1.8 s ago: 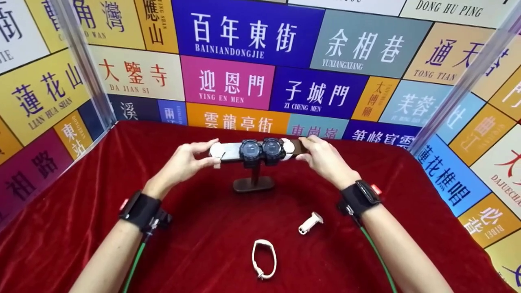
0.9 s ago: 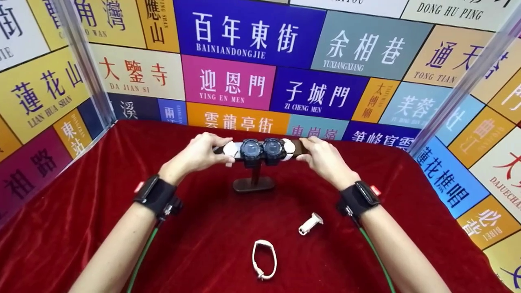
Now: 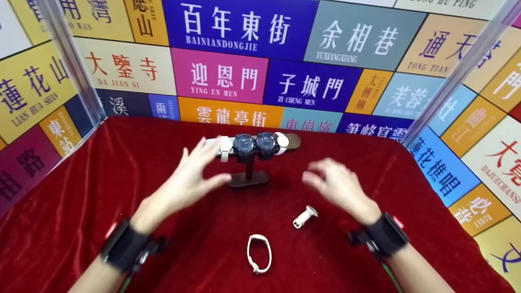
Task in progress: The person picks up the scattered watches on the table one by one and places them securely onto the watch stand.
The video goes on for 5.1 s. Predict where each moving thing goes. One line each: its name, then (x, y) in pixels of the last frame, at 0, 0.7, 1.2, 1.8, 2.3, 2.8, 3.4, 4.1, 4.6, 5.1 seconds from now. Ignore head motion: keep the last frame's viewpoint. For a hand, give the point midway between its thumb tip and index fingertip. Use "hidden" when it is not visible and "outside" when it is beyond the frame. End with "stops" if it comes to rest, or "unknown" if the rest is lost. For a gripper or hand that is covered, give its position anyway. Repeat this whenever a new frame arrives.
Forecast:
white watch: (305, 216) (303, 215) (295, 213) (290, 224) (285, 226) (228, 189) (197, 145) (205, 147) (210, 146) (211, 147)
left hand: (234, 158) (263, 209) (295, 205) (299, 218) (296, 218) (239, 189) (205, 142) (214, 142) (219, 142) (219, 142)
right hand: (310, 170) (311, 205) (302, 200) (294, 215) (287, 216) (296, 170) (303, 140) stops

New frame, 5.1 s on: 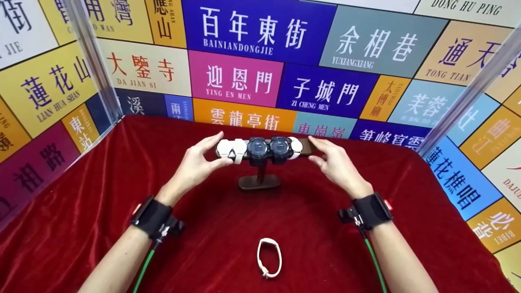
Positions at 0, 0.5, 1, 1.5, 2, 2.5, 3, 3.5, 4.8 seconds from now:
white watch: (269, 257) (269, 257) (269, 257) (271, 260) (288, 239) (284, 227) (290, 229) (288, 232) (323, 164)
left hand: (233, 144) (253, 171) (280, 229) (282, 231) (277, 202) (292, 210) (294, 210) (292, 216) (236, 152)
right hand: (314, 143) (293, 190) (272, 243) (278, 253) (284, 223) (285, 206) (285, 213) (295, 228) (327, 157)

